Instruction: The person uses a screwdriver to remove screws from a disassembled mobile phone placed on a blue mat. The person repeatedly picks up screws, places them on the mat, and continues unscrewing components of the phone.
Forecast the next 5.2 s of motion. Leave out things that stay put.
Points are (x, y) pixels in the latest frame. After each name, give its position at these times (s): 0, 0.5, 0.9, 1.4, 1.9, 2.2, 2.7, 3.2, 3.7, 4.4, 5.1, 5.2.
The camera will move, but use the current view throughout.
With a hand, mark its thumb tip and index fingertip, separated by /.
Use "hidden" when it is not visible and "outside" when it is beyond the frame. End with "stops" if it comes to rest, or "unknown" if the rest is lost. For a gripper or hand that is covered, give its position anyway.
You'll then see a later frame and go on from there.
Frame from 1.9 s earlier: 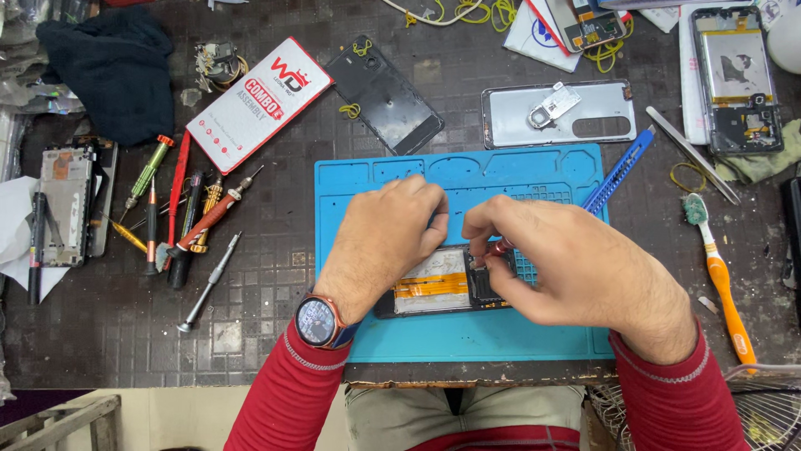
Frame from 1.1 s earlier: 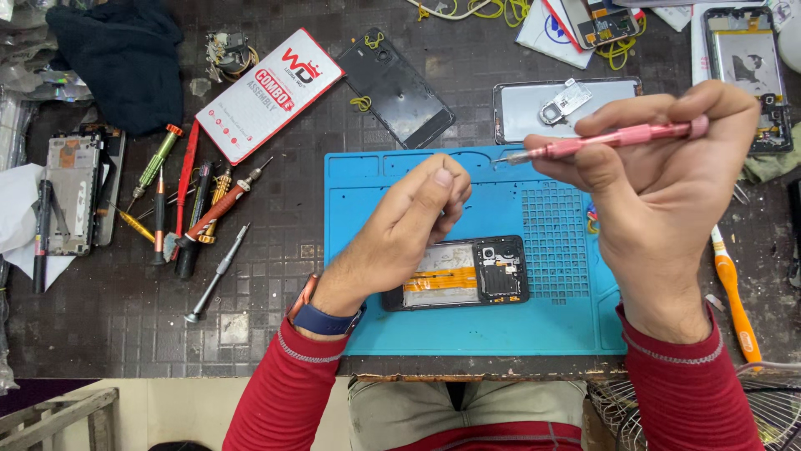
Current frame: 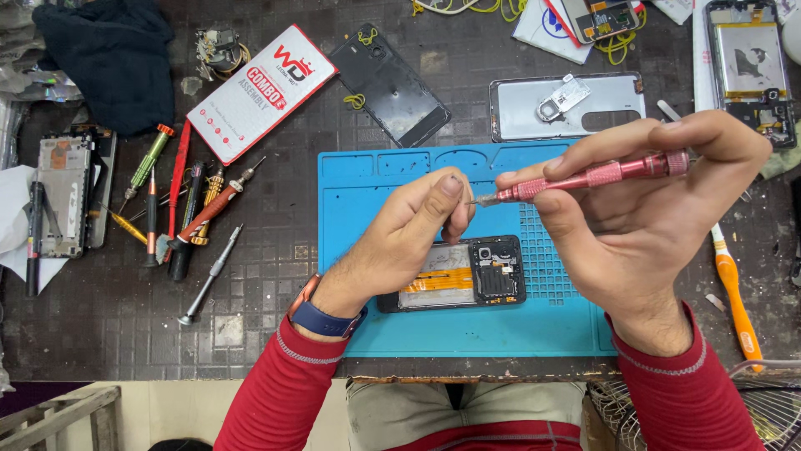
pink precision screwdriver: (586, 179) (586, 181) (585, 189) (567, 193) (412, 249) (390, 240) (388, 258) (385, 265) (376, 276) (376, 283) stops
left hand: (448, 181)/(456, 228) (454, 185)/(461, 230) (457, 184)/(465, 225) (301, 116)/(416, 148) (258, 104)/(344, 121) (265, 101)/(344, 120) (272, 98)/(350, 120) (274, 95)/(351, 119) (271, 95)/(349, 119) (269, 91)/(346, 118) (347, 236)/(336, 246) (353, 266)/(343, 270)
right hand: (538, 180)/(647, 151) (535, 186)/(642, 153) (530, 193)/(643, 160) (512, 198)/(623, 157) (407, 260)/(431, 198) (368, 265)/(402, 207) (366, 296)/(391, 256) (367, 301)/(386, 265) (369, 298)/(371, 264) (381, 300)/(366, 274) (383, 307)/(379, 287) (385, 306)/(378, 289)

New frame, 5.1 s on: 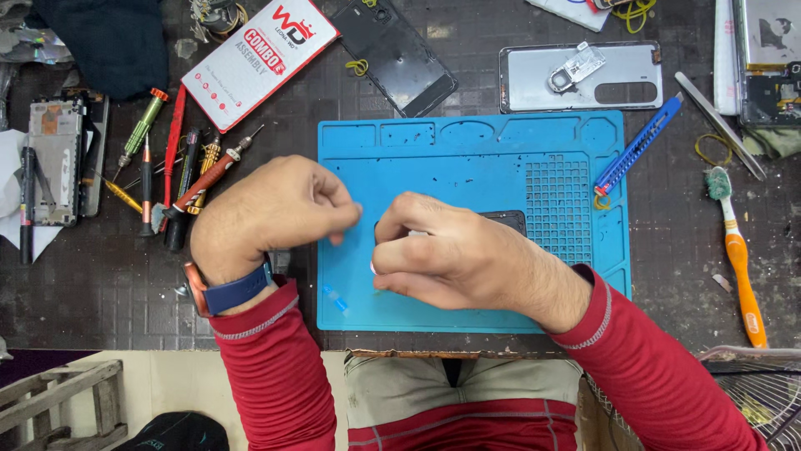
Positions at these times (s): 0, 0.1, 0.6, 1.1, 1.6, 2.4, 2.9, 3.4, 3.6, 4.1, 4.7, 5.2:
pink precision screwdriver: (377, 266) (377, 268) (385, 275) (392, 271) (380, 262) (380, 263) (381, 263) (389, 277) (384, 274) (391, 275) (385, 271) (387, 260)
opened black phone with orange flex cable: (501, 222) (501, 222) (507, 226) (435, 273) (435, 267) (504, 225) (425, 269) (435, 280) (431, 279) (435, 277) (433, 274) (432, 268)
left hand: (350, 216)/(339, 227) (356, 247)/(346, 250) (359, 263)/(353, 253) (376, 265)/(357, 255) (373, 264)/(361, 253) (364, 261)/(357, 253) (374, 261)/(361, 251) (369, 265)/(366, 258) (367, 266)/(362, 258) (371, 269)/(362, 260) (376, 269)/(368, 259) (384, 269)/(366, 262)
right hand: (385, 288)/(381, 267) (387, 287)/(381, 270) (386, 292)/(373, 267) (393, 291)/(389, 267) (393, 280)/(379, 259) (383, 279)/(367, 255) (389, 282)/(377, 260) (395, 291)/(373, 275) (394, 294)/(380, 274) (396, 288)/(380, 274) (399, 287)/(383, 268) (394, 273)/(381, 246)

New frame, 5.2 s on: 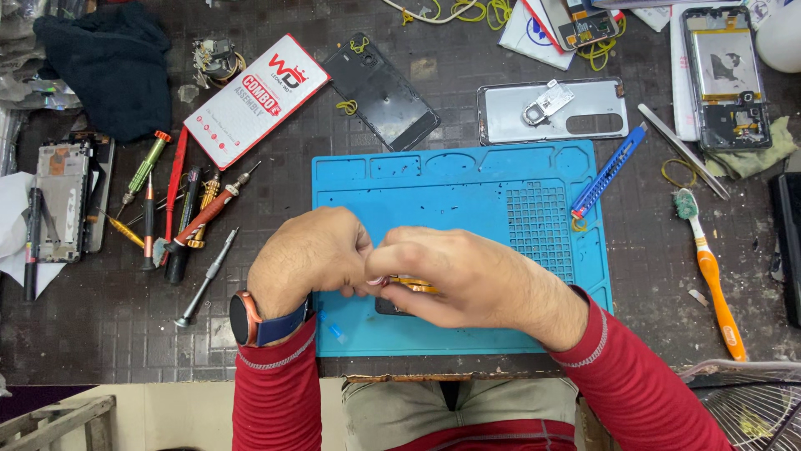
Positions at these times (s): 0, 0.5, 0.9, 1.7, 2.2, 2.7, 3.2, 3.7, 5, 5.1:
pink precision screwdriver: (378, 281) (493, 127) (488, 132) (413, 245) stops
opened black phone with orange flex cable: (423, 287) (452, 283) (453, 285) (448, 291) (447, 292) (447, 291) (446, 293) (444, 294) (438, 297) (438, 296)
left hand: (377, 290)/(359, 282) (384, 291)/(361, 288) (402, 251)/(366, 282) (392, 241)/(372, 279) stops
right hand: (385, 293)/(371, 267) (487, 137)/(489, 88) (482, 143)/(488, 100) (406, 255)/(412, 205) (401, 255)/(410, 207) stops

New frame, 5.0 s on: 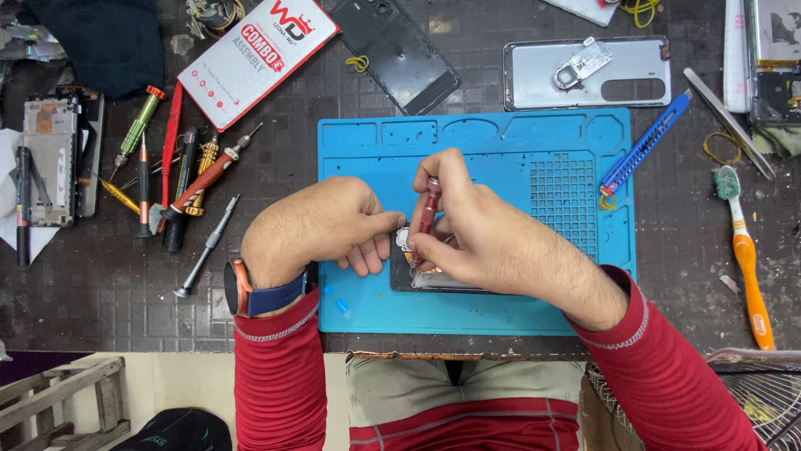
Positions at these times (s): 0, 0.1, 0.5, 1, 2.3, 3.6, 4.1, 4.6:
pink precision screwdriver: (424, 223) (425, 223) (425, 224) (420, 232) (448, 259) (441, 256) stops
opened black phone with orange flex cable: (448, 277) (448, 276) (442, 277) (433, 277) (464, 262) stops
right hand: (415, 238)/(423, 189) (415, 237)/(423, 188) (415, 238)/(425, 190) (411, 250)/(416, 201) (428, 276)/(475, 213) (425, 271)/(459, 219) (425, 270)/(459, 220) (423, 273)/(455, 224)

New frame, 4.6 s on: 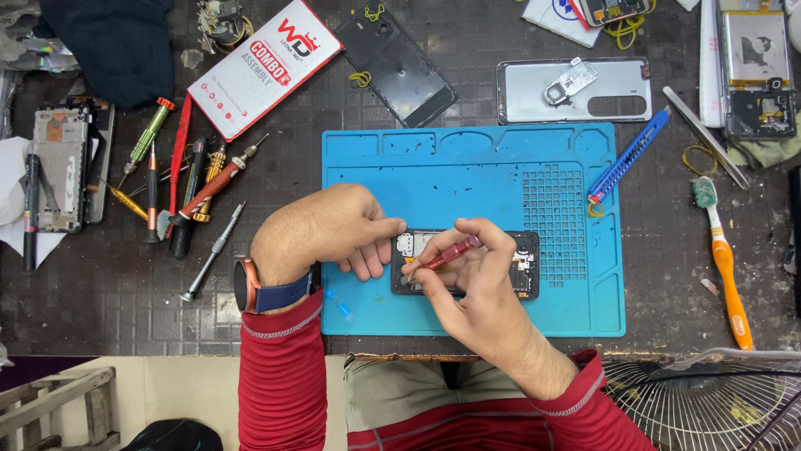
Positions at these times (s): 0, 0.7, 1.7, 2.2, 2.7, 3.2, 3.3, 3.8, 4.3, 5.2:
pink precision screwdriver: (442, 258) hidden hidden hidden hidden hidden hidden (400, 290) (533, 70) (464, 129)
opened black phone with orange flex cable: (463, 264) (469, 252) (475, 251) (493, 253) (494, 250) (490, 248) (490, 247) (475, 254) (460, 261) (465, 262)
left hand: (401, 224)/(379, 261) (402, 228)/(374, 258) (397, 229)/(360, 253) (399, 225)/(373, 256) (398, 226)/(375, 256) (400, 225)/(376, 256) (398, 225)/(378, 257) (395, 227)/(381, 260) (399, 224)/(372, 257) (423, 189)/(415, 180)
right hand: (424, 275)/(455, 225) (407, 304)/(372, 273) (393, 299)/(381, 268) (395, 282)/(410, 266) (413, 294)/(400, 251) (420, 295)/(416, 267) (424, 298)/(422, 278) (405, 292)/(403, 257) (550, 48)/(552, 42) (457, 123)/(474, 103)

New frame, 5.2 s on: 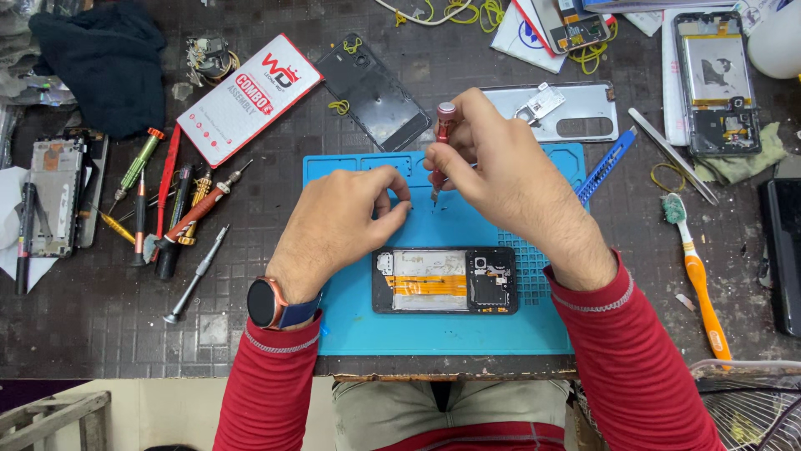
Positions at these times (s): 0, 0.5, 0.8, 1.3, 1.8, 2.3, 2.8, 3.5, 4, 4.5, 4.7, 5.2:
pink precision screwdriver: (441, 153) (465, 145) (464, 148) (468, 140) (463, 134) (407, 188) (406, 191) (402, 197) hidden hidden hidden (388, 237)
left hand: (406, 210)/(399, 201) (444, 215)/(437, 206) (444, 210)/(442, 204) (440, 207)/(433, 205) (347, 123)/(362, 156) (352, 116)/(354, 128) (359, 118)/(359, 131) (361, 120)/(361, 131) (363, 122)/(360, 131) (367, 123)/(364, 131) stops
right hand: (434, 147)/(449, 128) (456, 137)/(474, 120) (456, 138)/(472, 120) (462, 129)/(478, 117) (452, 144)/(474, 75) (397, 219)/(409, 139) (393, 219)/(413, 147) (394, 227)/(392, 161) (384, 268)/(349, 260) (362, 265)/(363, 246) (374, 268)/(360, 253) (361, 262)/(357, 227)

